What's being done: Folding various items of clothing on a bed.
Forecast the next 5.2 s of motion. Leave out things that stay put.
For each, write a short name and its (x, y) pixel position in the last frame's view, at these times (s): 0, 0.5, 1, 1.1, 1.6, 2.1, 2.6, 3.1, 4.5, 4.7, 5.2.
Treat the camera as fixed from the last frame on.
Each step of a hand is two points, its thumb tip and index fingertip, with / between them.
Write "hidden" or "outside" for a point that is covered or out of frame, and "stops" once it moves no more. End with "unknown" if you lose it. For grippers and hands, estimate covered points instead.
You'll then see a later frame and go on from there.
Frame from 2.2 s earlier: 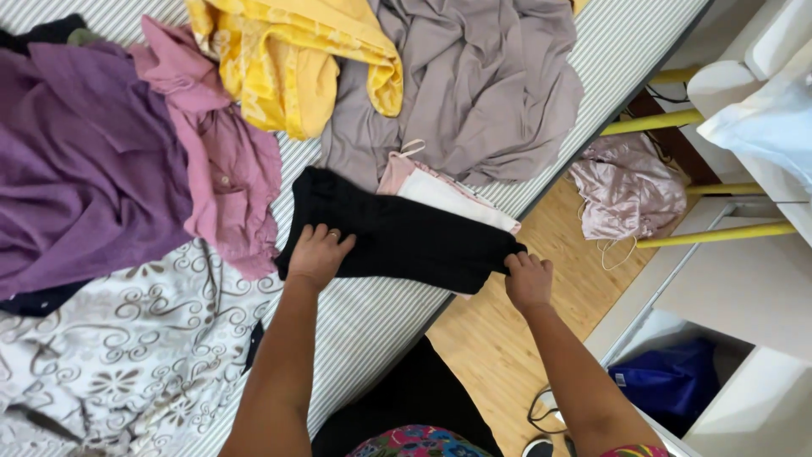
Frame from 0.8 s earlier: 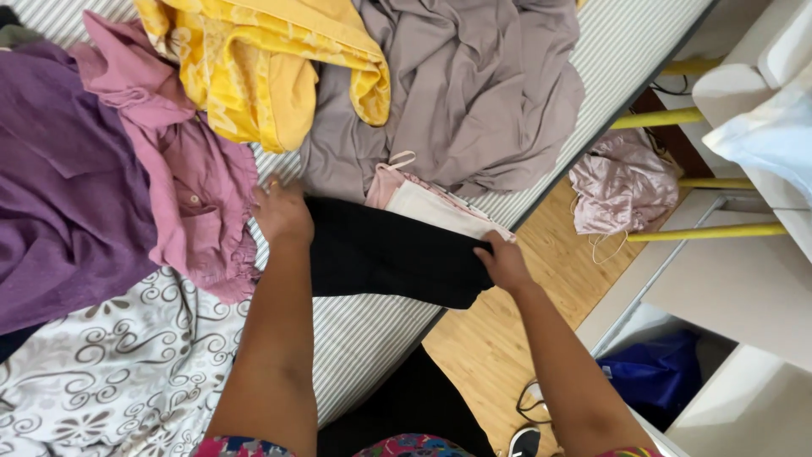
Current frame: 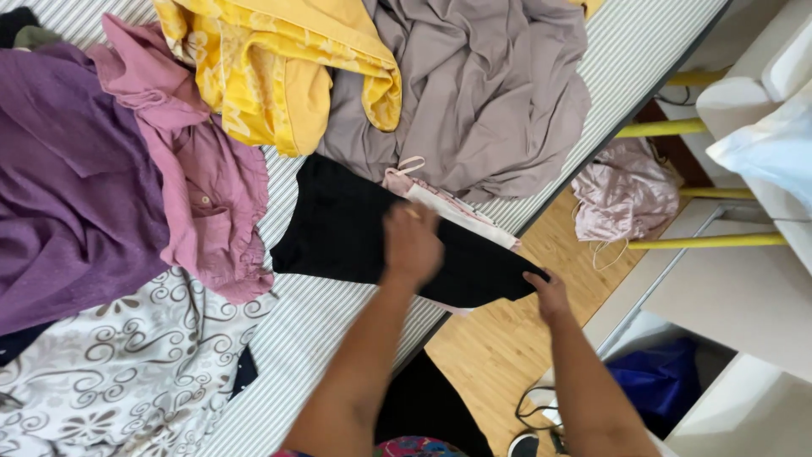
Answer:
black top with ACTIVE print: (378, 235) (396, 233) (418, 234) (425, 235) (361, 230) (370, 226) (363, 220) (372, 284) (424, 248) (430, 256) (435, 235)
left hand: (428, 231)/(428, 210) (436, 283)/(449, 241) (450, 278)/(451, 237) (455, 281)/(455, 237) (327, 211)/(364, 218) (333, 227)/(312, 196) (369, 212)/(344, 211) (363, 208)/(351, 208) (361, 226)/(376, 228) (402, 257)/(380, 228) (391, 233)/(386, 191)
right hand: (523, 276)/(526, 272) (515, 275)/(518, 269) (558, 251)/(556, 245) (568, 249)/(569, 239) (389, 247)/(397, 220) (419, 245)/(449, 222) (397, 243)/(408, 222) (363, 384)/(322, 350) (482, 273)/(480, 265) (473, 282)/(481, 274) (488, 263)/(498, 249)

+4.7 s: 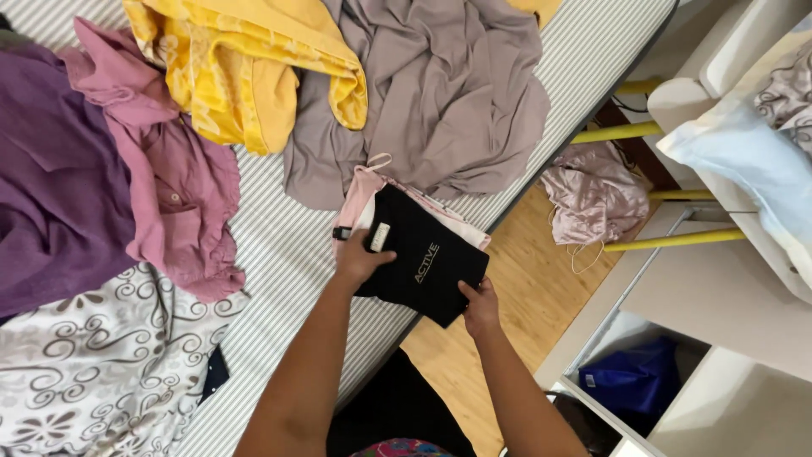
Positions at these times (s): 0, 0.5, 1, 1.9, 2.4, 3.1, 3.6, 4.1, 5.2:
black top with ACTIVE print: (419, 256) (422, 233) (422, 235) (440, 218) stops
pink buttoned top: (171, 175) (171, 175) (171, 175) (171, 175) (171, 175) (171, 175) (171, 175) (171, 175) (131, 125)
left hand: (392, 257)/(369, 231) (380, 232)/(374, 193) (375, 237)/(360, 204) (423, 258)/(426, 232) (417, 290)/(422, 256) (413, 380)/(416, 337) (362, 425)/(359, 382) (293, 393)/(280, 354) (198, 223)/(176, 207)
right hand: (462, 282)/(469, 274) (474, 260)/(483, 247) (461, 270)/(475, 255) (416, 272)/(430, 238) (416, 289)/(430, 255) (414, 361)/(430, 325) (370, 400)/(378, 364) (299, 380)/(294, 343) (220, 226)/(217, 186)

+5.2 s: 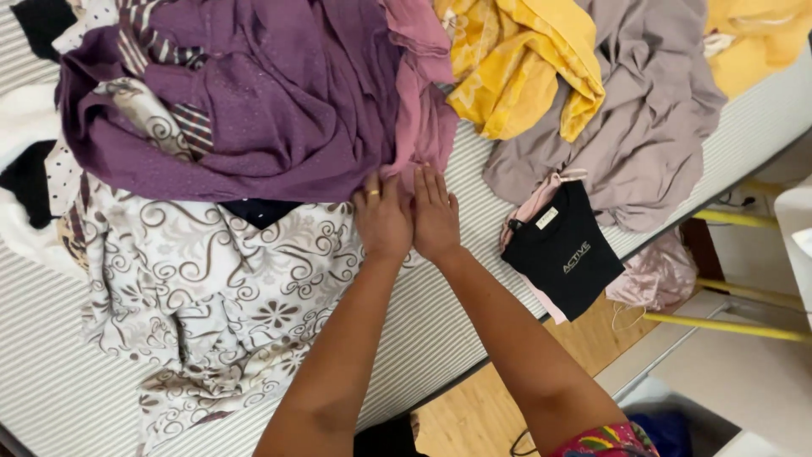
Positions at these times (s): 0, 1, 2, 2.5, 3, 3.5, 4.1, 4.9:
pink buttoned top: (421, 95) (541, 315) (587, 388) (558, 389) (646, 383) outside outside outside
left hand: (403, 195)/(394, 173) (636, 452)/(644, 448) outside (526, 312)/(535, 301) (653, 384)/(656, 348) outside outside outside
right hand: (406, 204)/(420, 168) (506, 333)/(513, 300) (590, 394)/(571, 389) outside/(584, 420) (585, 439)/(587, 405) outside outside outside

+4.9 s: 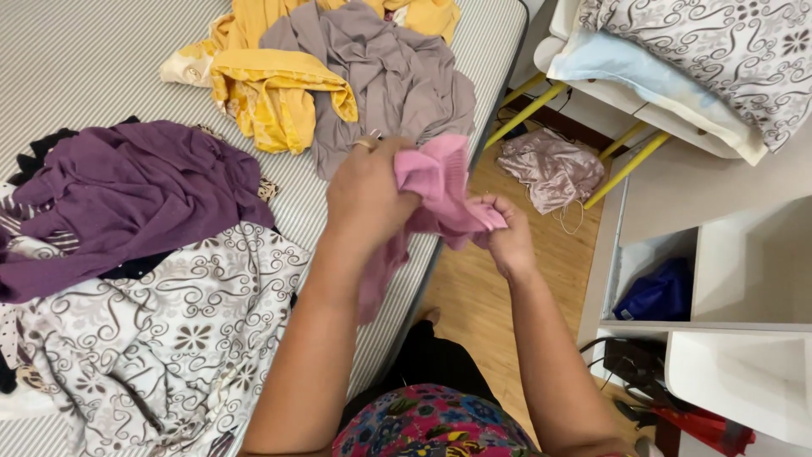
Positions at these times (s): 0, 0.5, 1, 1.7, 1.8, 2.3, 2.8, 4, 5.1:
pink buttoned top: (425, 209) (434, 256) (424, 248) (416, 241) (410, 237) (388, 222) (352, 167) (342, 249) (329, 247)
left hand: (422, 195)/(410, 143) (444, 212)/(453, 198) (446, 201)/(443, 192) (435, 198)/(429, 183) (413, 186)/(410, 168) (345, 191)/(355, 164) (270, 96)/(283, 92) (281, 324)/(270, 317) (236, 287)/(224, 284)
right hand: (479, 216)/(470, 203) (477, 226)/(471, 212) (447, 198)/(446, 172) (437, 218)/(433, 186) (437, 235)/(436, 231) (453, 256)/(448, 255) (458, 145)/(454, 145) (432, 299)/(419, 298) (426, 254)/(428, 243)

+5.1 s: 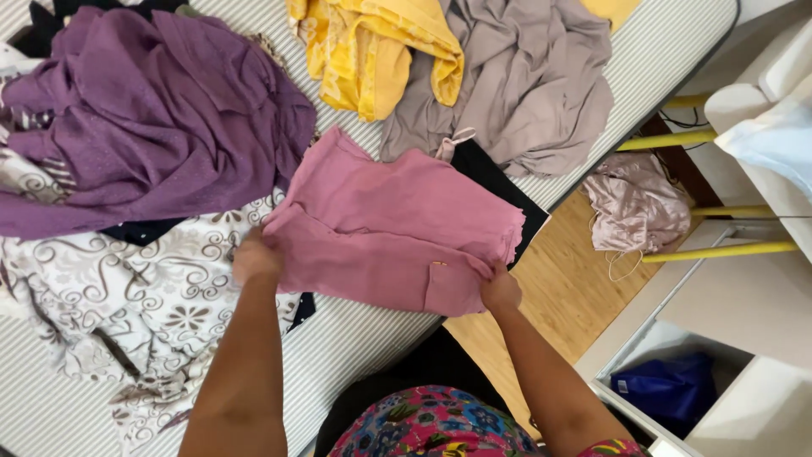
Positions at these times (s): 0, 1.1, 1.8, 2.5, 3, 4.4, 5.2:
pink buttoned top: (387, 231) (401, 239) (378, 236) (396, 246) (405, 237) (393, 243) (385, 245)
left hand: (275, 242)/(262, 231) (400, 210)/(399, 190) (445, 193)/(451, 163) (387, 186)/(382, 188) (354, 162)/(348, 164) (321, 219)/(320, 206) (354, 225)/(334, 200)
right hand: (485, 278)/(491, 264) (463, 238)/(461, 229) (442, 203)/(442, 193) (522, 215)/(519, 205) (543, 233)/(540, 219) (495, 310)/(482, 286) (493, 271)/(507, 248)

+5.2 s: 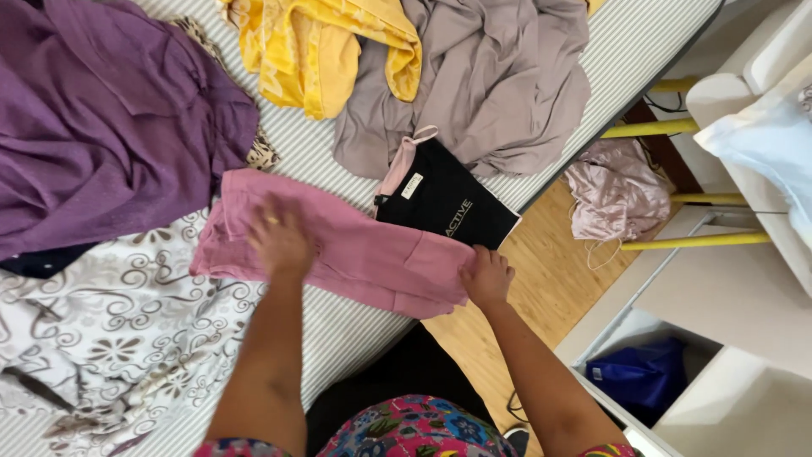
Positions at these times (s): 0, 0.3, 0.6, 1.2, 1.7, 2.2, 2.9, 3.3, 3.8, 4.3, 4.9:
pink buttoned top: (345, 248) (344, 245) (351, 241) (357, 236) (400, 236) (382, 236) (402, 237) (444, 234) (453, 229) stops
left hand: (309, 227)/(286, 201) (251, 205)/(201, 183) (257, 222)/(209, 227) (264, 219)/(238, 219) (289, 239)/(296, 242) (286, 245)/(278, 242) (334, 253)/(323, 247) (481, 286)/(476, 257) (393, 233)/(400, 214) (410, 206)/(404, 204) (404, 204)/(397, 205)
right hand: (461, 269)/(476, 245) (466, 271)/(488, 258) (463, 270)/(469, 263) (461, 264)/(473, 253) (513, 215)/(535, 196) (399, 269)/(399, 221) (402, 240)/(408, 223) (489, 211)/(459, 209) (487, 237)/(486, 216) (478, 229)/(492, 212) (427, 276)/(430, 268)

